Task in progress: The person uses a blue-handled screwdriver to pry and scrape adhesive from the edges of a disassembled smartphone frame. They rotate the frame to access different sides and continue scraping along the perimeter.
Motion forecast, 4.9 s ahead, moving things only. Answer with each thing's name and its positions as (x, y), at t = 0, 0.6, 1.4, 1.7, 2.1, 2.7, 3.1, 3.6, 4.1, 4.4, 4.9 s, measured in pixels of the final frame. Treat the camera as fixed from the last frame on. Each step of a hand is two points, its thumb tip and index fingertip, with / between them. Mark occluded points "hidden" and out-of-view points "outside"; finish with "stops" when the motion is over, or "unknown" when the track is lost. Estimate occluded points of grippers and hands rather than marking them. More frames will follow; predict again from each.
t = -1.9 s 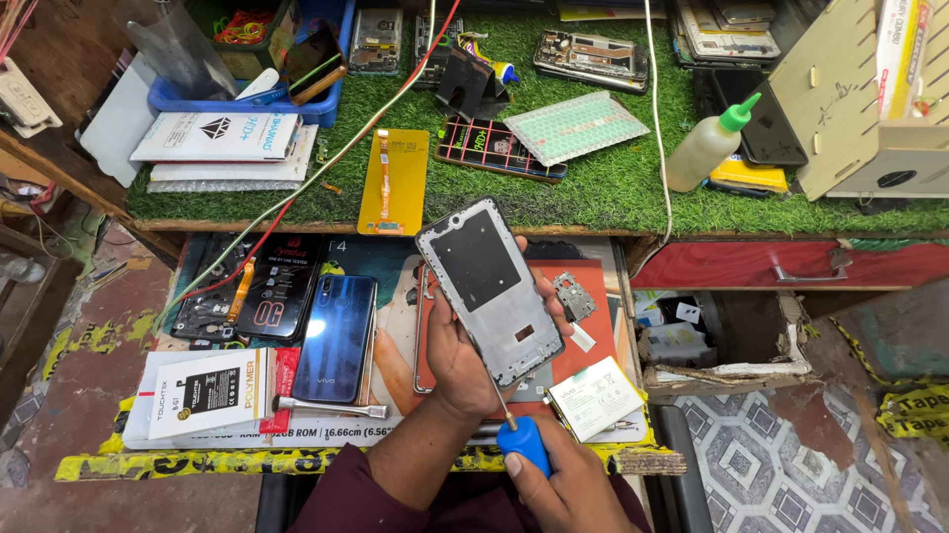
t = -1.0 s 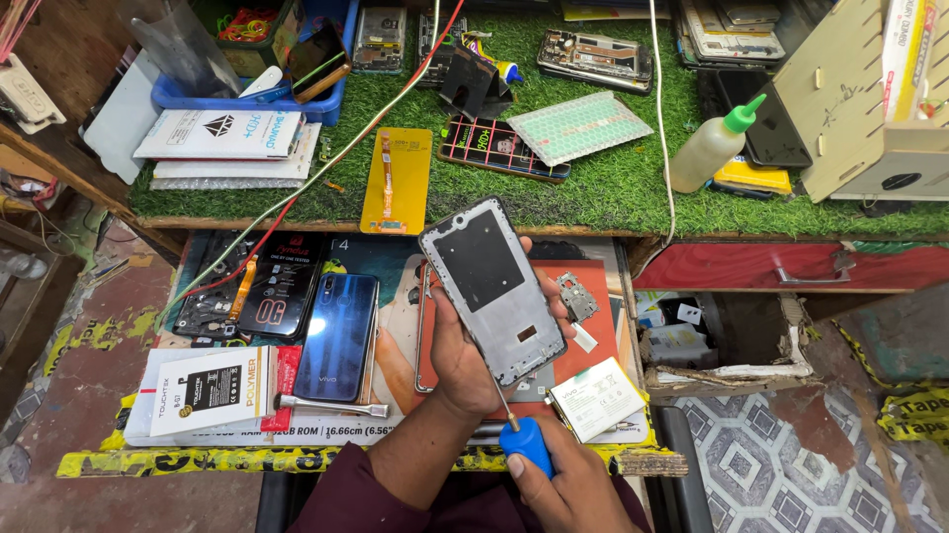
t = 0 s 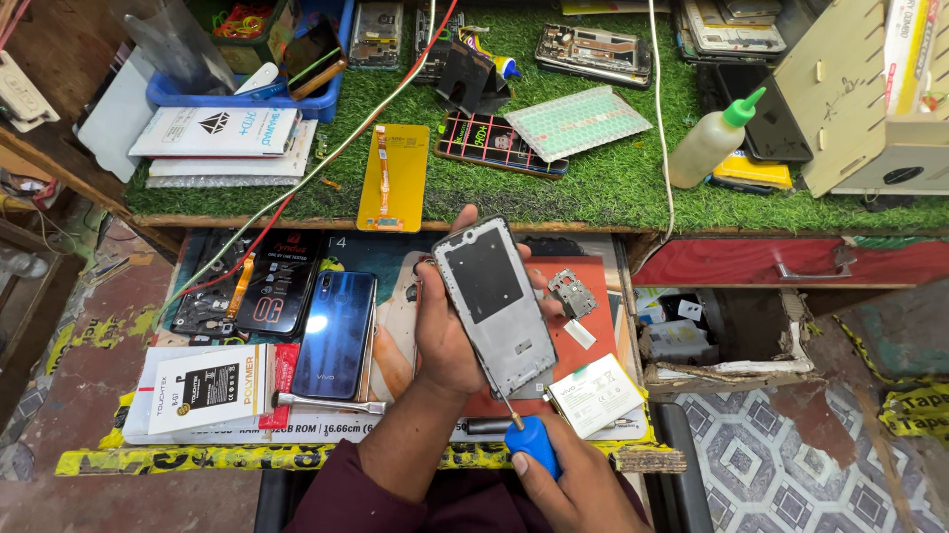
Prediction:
grey smartphone frame: (495, 305) (495, 311) (485, 313) (490, 315) (488, 315) (487, 315) (491, 317) (497, 321) (491, 317) (503, 324) (508, 329)
left hand: (413, 265)/(472, 208) (396, 267)/(448, 229) (384, 261)/(445, 233) (388, 262)/(453, 235) (386, 261)/(447, 235) (399, 247)/(460, 229) (398, 247)/(465, 231) (410, 261)/(473, 241) (401, 267)/(460, 239) (420, 272)/(478, 246) (431, 281)/(484, 250)

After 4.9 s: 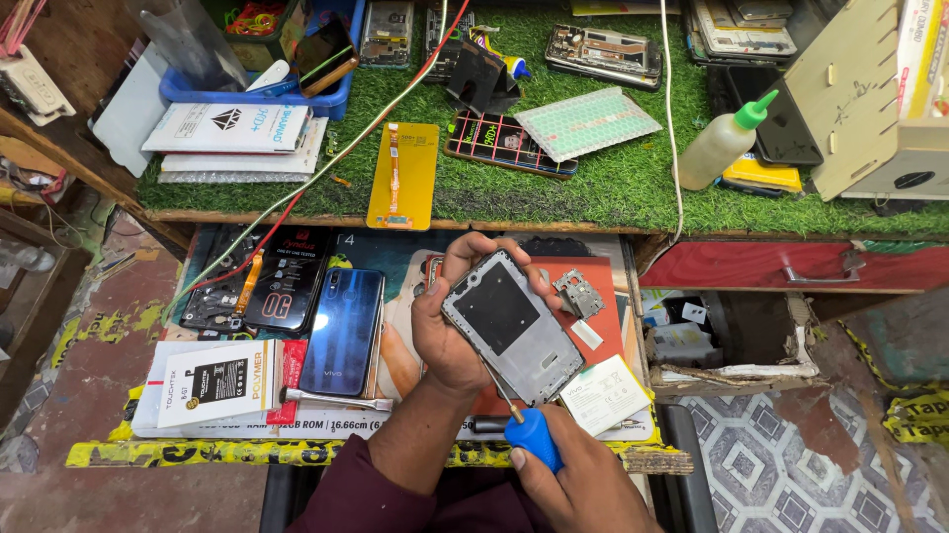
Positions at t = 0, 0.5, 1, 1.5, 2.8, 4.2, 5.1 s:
grey smartphone frame: (513, 327) (522, 331) (518, 329) (528, 337) (528, 340) (532, 335) (528, 342)
blue-handled screwdriver: (531, 437) (529, 433) (530, 437) (535, 429) (538, 432) (520, 451) (575, 456)
left hand: (437, 279)/(490, 248) (448, 282)/(503, 255) (445, 286)/(497, 254) (464, 286)/(518, 265) (466, 282)/(521, 265) (469, 292)/(522, 268) (419, 270)/(516, 264)
right hand: (521, 453)/(523, 414) (520, 449)/(522, 410) (521, 456)/(523, 415) (525, 445)/(530, 403) (526, 444)/(541, 403) (515, 465)/(502, 447) (565, 466)/(560, 415)

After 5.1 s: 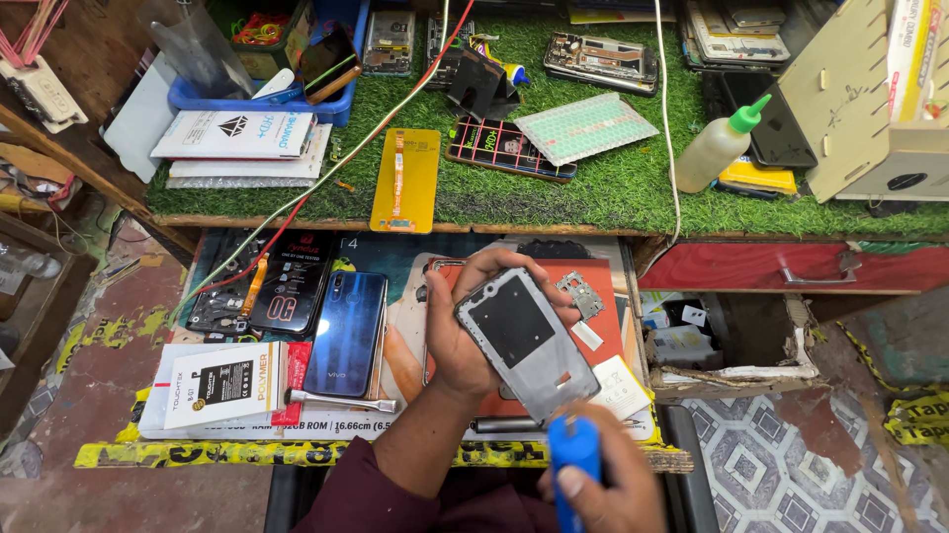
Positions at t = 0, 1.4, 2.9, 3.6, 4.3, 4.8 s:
grey smartphone frame: (528, 342) (570, 323) (586, 310) (597, 311) (565, 265) (538, 248)
blue-handled screwdriver: (574, 456) (666, 351) (653, 399) (635, 405) (601, 425) (567, 436)
left hand: (420, 272)/(516, 266) (505, 262)/(562, 267) (491, 262)/(552, 264) (502, 267)/(560, 263) (441, 266)/(508, 247) (424, 275)/(475, 251)
right hand: (564, 466)/(559, 417) (655, 370)/(656, 323) (645, 422)/(664, 366) (631, 427)/(650, 369) (587, 447)/(604, 397) (552, 453)/(571, 408)

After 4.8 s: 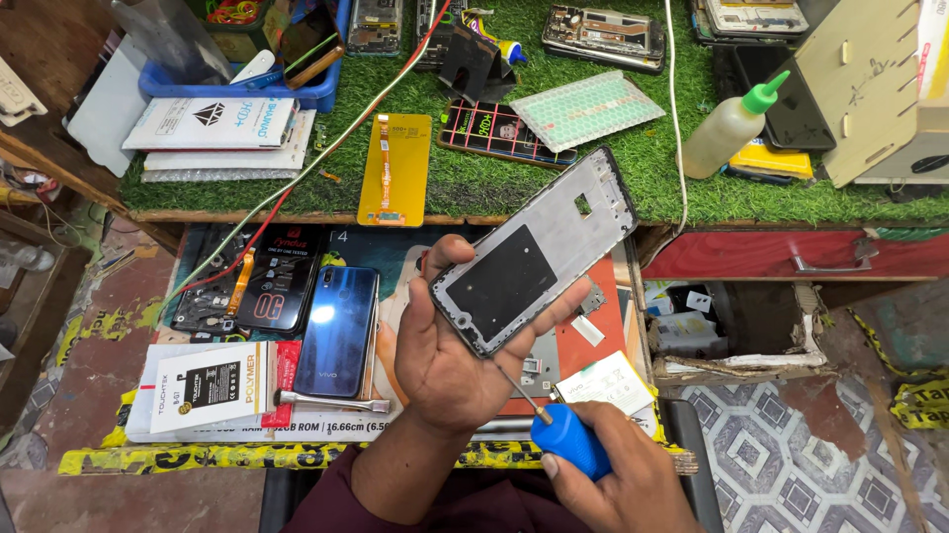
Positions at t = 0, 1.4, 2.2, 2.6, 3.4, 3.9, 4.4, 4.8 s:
grey smartphone frame: (535, 252) (541, 251) (507, 235) (497, 232) (497, 232) (508, 237) (573, 310) (569, 294)
blue-handled screwdriver: (568, 440) (542, 438) (532, 446) (537, 445) (539, 451) (547, 446) (612, 417) (611, 419)
left hand: (412, 282)/(467, 256) (419, 289)/(473, 267) (405, 315)/(445, 289) (395, 310)/(438, 281) (393, 312)/(437, 287) (392, 310)/(446, 288) (461, 269)/(517, 277) (462, 264)/(514, 264)
right hand: (553, 458)/(573, 411) (530, 456)/(548, 412) (521, 465)/(535, 424) (527, 463)/(546, 420) (524, 464)/(544, 421) (533, 463)/(555, 418) (606, 436)/(625, 383) (606, 445)/(622, 385)

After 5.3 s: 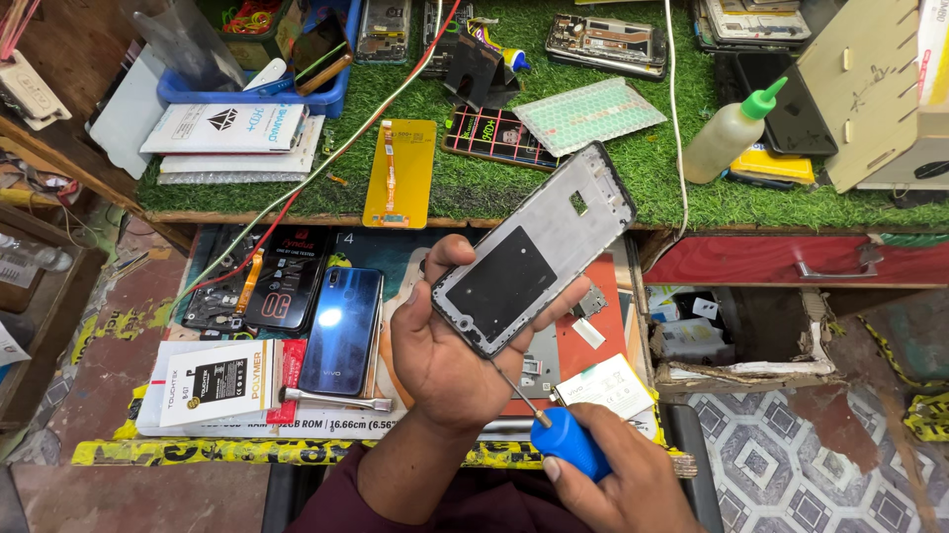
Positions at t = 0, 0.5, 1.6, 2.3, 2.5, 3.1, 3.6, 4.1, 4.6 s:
grey smartphone frame: (534, 250) (556, 269) (551, 267) (545, 260) (537, 258) (533, 258) (523, 251) (489, 240) (474, 242)
blue-handled screwdriver: (566, 441) (601, 422) (615, 430) (595, 444) (599, 439) (597, 441) (580, 446) (565, 451) (558, 454)
left hand: (415, 283)/(466, 258) (465, 334)/(495, 241) (489, 252)/(584, 267) (480, 262)/(577, 258) (475, 255)/(571, 253) (469, 251)/(572, 253) (461, 258)/(560, 246) (420, 259)/(534, 227) (410, 264)/(522, 227)
right hand: (555, 463)/(569, 413) (619, 415)/(593, 362) (611, 458)/(622, 392) (584, 469)/(592, 406) (587, 461)/(600, 404) (586, 460)/(598, 407) (568, 467)/(576, 411) (555, 468)/(563, 411) (549, 473)/(562, 418)

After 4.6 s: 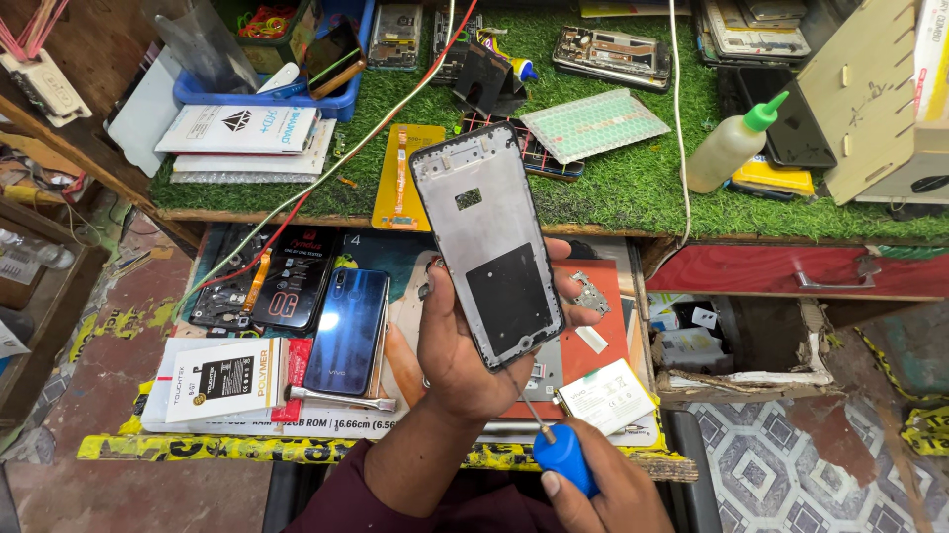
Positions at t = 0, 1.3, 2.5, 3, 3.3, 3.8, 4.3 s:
grey smartphone frame: (488, 244) (505, 244) (557, 266) (544, 260) (543, 261) (539, 256) (532, 252)
blue-handled screwdriver: (562, 459) (567, 462) (594, 449) (592, 448) (583, 451) (586, 450) (591, 452)
left hand: (425, 263)/(535, 230) (436, 261)/(543, 236) (495, 254)/(592, 258) (479, 254)/(576, 253) (479, 253)/(578, 252) (472, 252)/(576, 247) (468, 252)/(584, 263)
right hand: (552, 478)/(566, 424) (556, 478)/(569, 417) (582, 473)/(595, 408) (580, 466)/(592, 405) (570, 471)/(584, 414) stops

